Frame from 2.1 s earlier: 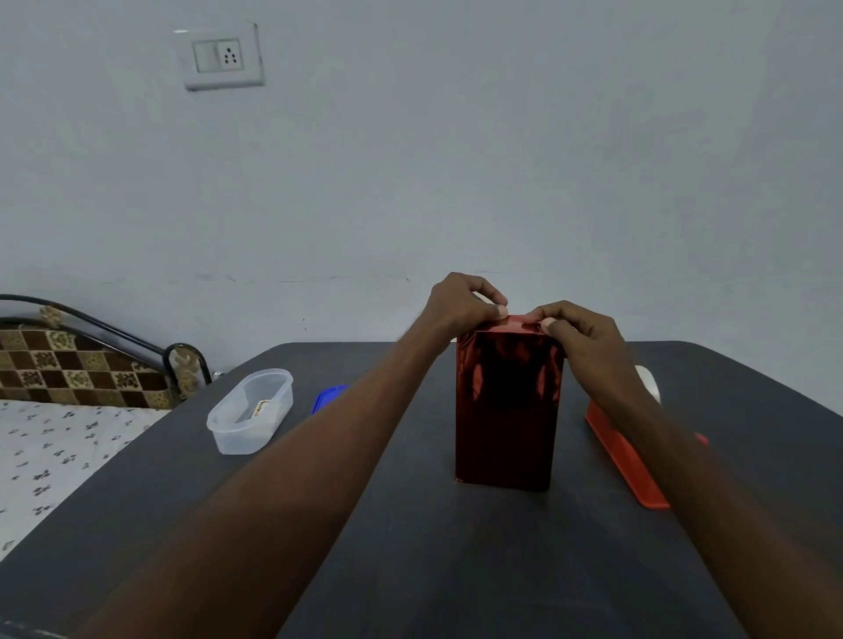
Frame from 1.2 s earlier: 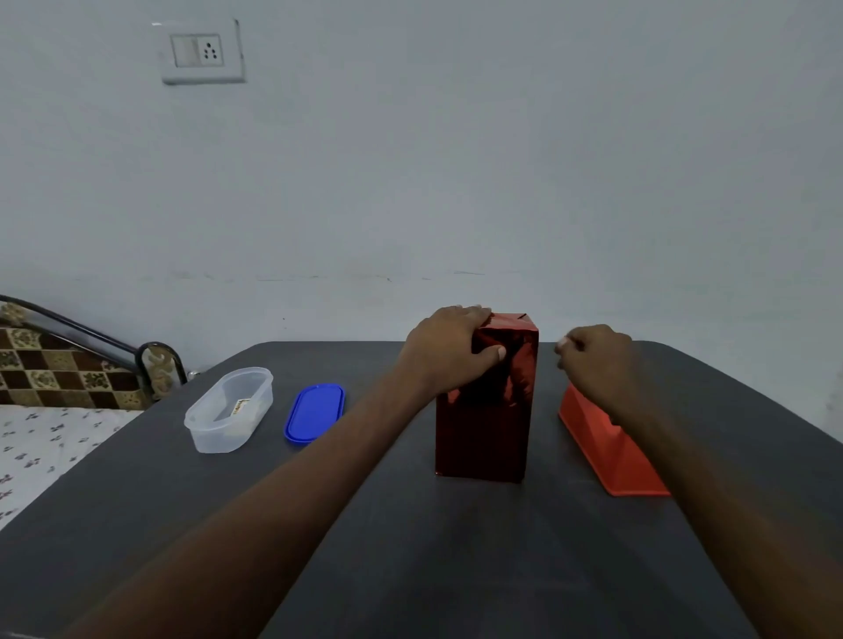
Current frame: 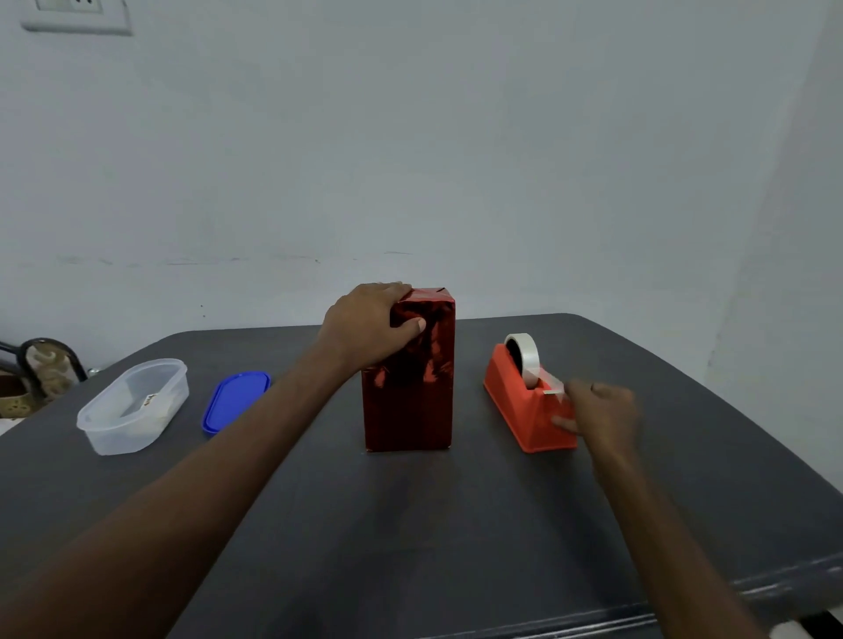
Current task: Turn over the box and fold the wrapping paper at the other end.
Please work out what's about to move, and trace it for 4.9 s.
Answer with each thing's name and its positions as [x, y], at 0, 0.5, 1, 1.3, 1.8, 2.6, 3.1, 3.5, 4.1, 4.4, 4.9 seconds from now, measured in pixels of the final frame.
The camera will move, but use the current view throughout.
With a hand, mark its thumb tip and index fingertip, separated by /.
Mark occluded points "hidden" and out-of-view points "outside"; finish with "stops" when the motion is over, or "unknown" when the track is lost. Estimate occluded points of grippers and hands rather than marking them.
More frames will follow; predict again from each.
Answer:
strip of clear tape: hidden [556, 409] [524, 363] [437, 274] [420, 289] hidden hidden hidden hidden hidden hidden
left hand: [420, 316]/[411, 285] [423, 319]/[410, 284] [424, 323]/[410, 284] [425, 322]/[410, 280] [420, 318]/[394, 283] [418, 318]/[391, 291] [409, 290]/[377, 313] [408, 291]/[387, 296] [408, 289]/[391, 296] [372, 265]/[384, 295] [390, 365]/[366, 325]
right hand: [567, 390]/[563, 407] [562, 419]/[555, 434] [522, 354]/[520, 373] [426, 252]/[431, 266] [404, 275]/[418, 284] [406, 289]/[447, 286] [426, 290]/[423, 304] [428, 295]/[426, 307] [429, 294]/[426, 305] [439, 295]/[433, 303] [424, 360]/[438, 336]

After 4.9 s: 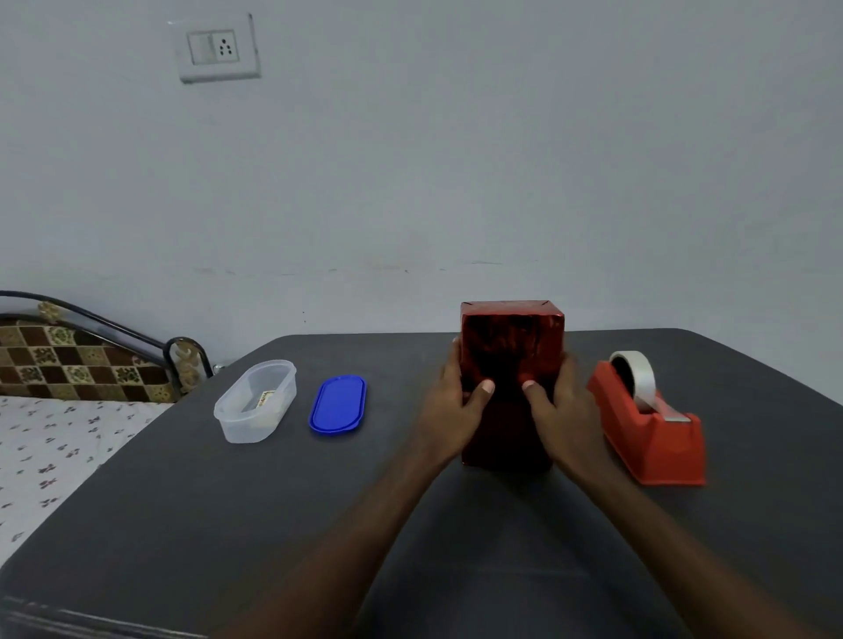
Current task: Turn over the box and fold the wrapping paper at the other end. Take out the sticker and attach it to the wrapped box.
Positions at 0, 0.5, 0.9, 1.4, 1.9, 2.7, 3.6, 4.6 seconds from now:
red foil-wrapped box: [510, 382] [478, 408] [469, 429] stops
birthday sticker with colorful border: [265, 399] [265, 399] [265, 399] [265, 399] hidden hidden [271, 383] [424, 345]
left hand: [491, 380]/[466, 337] [455, 367]/[445, 401] [445, 391]/[436, 419] [397, 357]/[386, 384] [284, 392]/[271, 378] [276, 397]/[287, 381] [272, 398]/[280, 369] [427, 370]/[420, 299]
right hand: [528, 376]/[541, 351] [491, 369]/[501, 401] [485, 396]/[496, 423] [424, 369]/[448, 363] [293, 441]/[326, 396] [284, 447]/[314, 411] [284, 447]/[315, 412] [445, 346]/[438, 348]

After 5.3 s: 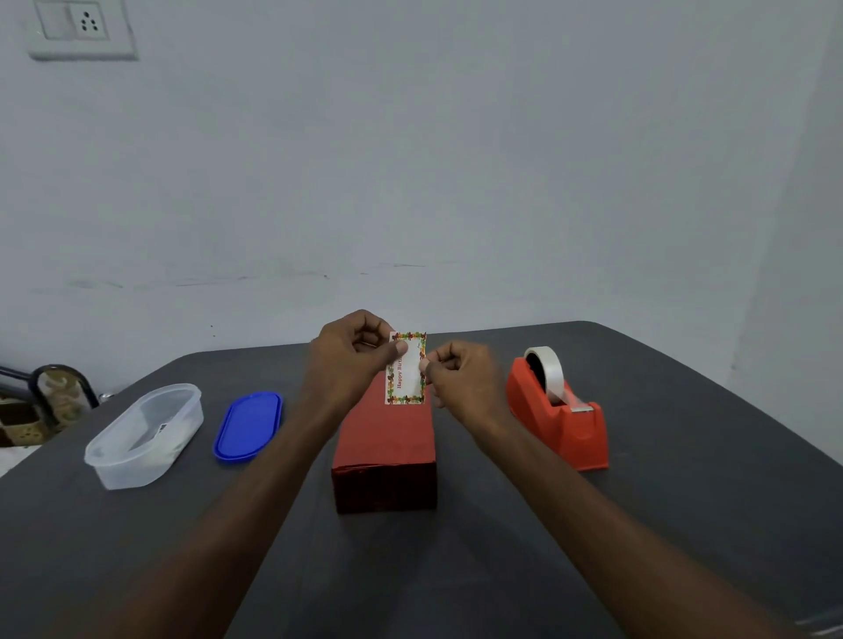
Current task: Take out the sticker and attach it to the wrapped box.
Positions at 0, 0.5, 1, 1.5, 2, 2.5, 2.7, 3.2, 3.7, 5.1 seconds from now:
birthday sticker with colorful border: [406, 368] [406, 353] [407, 354] [404, 359] [403, 356] [406, 348] [407, 347] [411, 346] [407, 359] [405, 354]
left hand: [400, 346]/[389, 343] [402, 344]/[408, 339] [402, 339]/[405, 339] [400, 343]/[403, 342] [397, 346]/[399, 345] [397, 344]/[398, 355] [397, 347]/[400, 357] [396, 350]/[401, 355] [401, 355]/[404, 347] [399, 355]/[402, 348]
right hand: [421, 362]/[424, 372] [414, 335]/[406, 353] [415, 340]/[414, 350] [411, 340]/[410, 351] [412, 343]/[407, 355] stops

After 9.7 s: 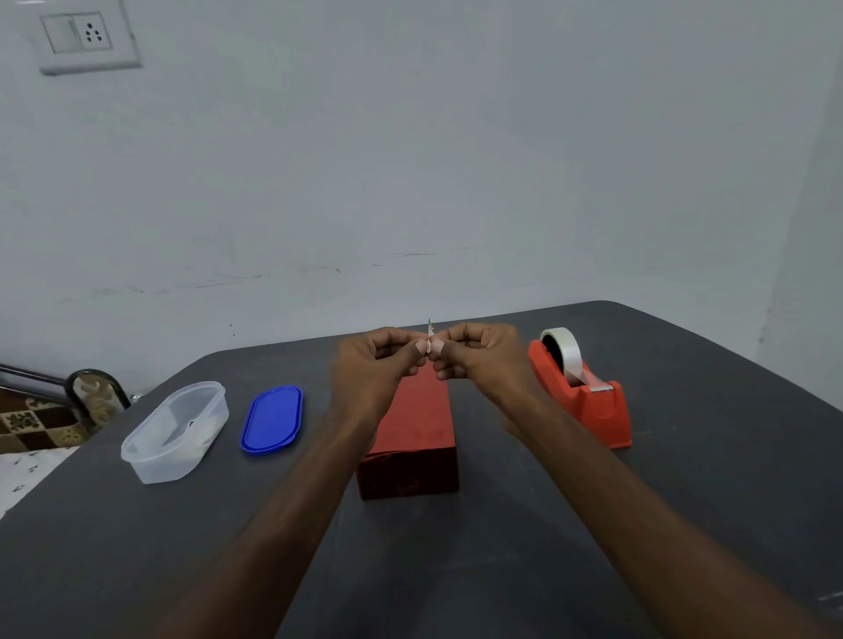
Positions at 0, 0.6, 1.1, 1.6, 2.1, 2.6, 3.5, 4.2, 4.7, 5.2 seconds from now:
birthday sticker with colorful border: [429, 337] [433, 337] [442, 334] [438, 365] [406, 369] [394, 367] [402, 367] [405, 373] stops
pale yellow sticker backing paper: hidden hidden [399, 336] [337, 369] [326, 478] stops
left hand: [421, 343]/[424, 341] [427, 342]/[427, 341] [370, 336]/[373, 339] [295, 354]/[308, 349] [314, 442]/[331, 441] [364, 353]/[366, 362] [377, 368]/[367, 360] [383, 370]/[376, 371] [381, 371]/[374, 377] [400, 382]/[397, 366]
right hand: [434, 343]/[435, 348] [433, 342]/[432, 350] [470, 342]/[461, 350] [471, 342]/[460, 339] [437, 351]/[431, 351] [431, 357]/[428, 360] [424, 363]/[433, 364] [432, 366]/[434, 366] [436, 372]/[444, 370] [418, 385]/[419, 367]

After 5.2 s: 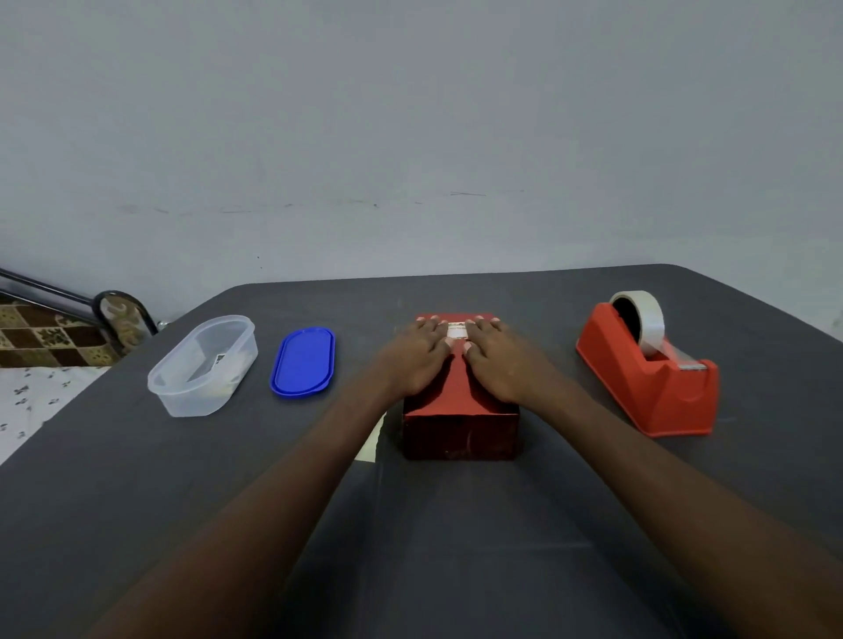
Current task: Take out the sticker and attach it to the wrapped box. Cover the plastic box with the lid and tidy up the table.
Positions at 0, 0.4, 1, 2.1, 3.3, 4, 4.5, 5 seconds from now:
blue oval plastic lid: [304, 362] [304, 362] [304, 362] [254, 332] [194, 351] [194, 353] [197, 352] [202, 350]
left hand: [448, 337]/[443, 318] [419, 331]/[410, 323] [384, 333]/[371, 319] [216, 345]/[227, 349] [164, 366]/[159, 367] [169, 381]/[159, 383] [171, 381]/[161, 386] [185, 341]/[171, 357]
right hand: [467, 342]/[467, 321] [484, 331]/[489, 348] [458, 320]/[467, 310] [265, 358]/[282, 356] [212, 370]/[231, 356] [205, 379]/[226, 369] [208, 377]/[225, 369] [230, 349]/[231, 362]

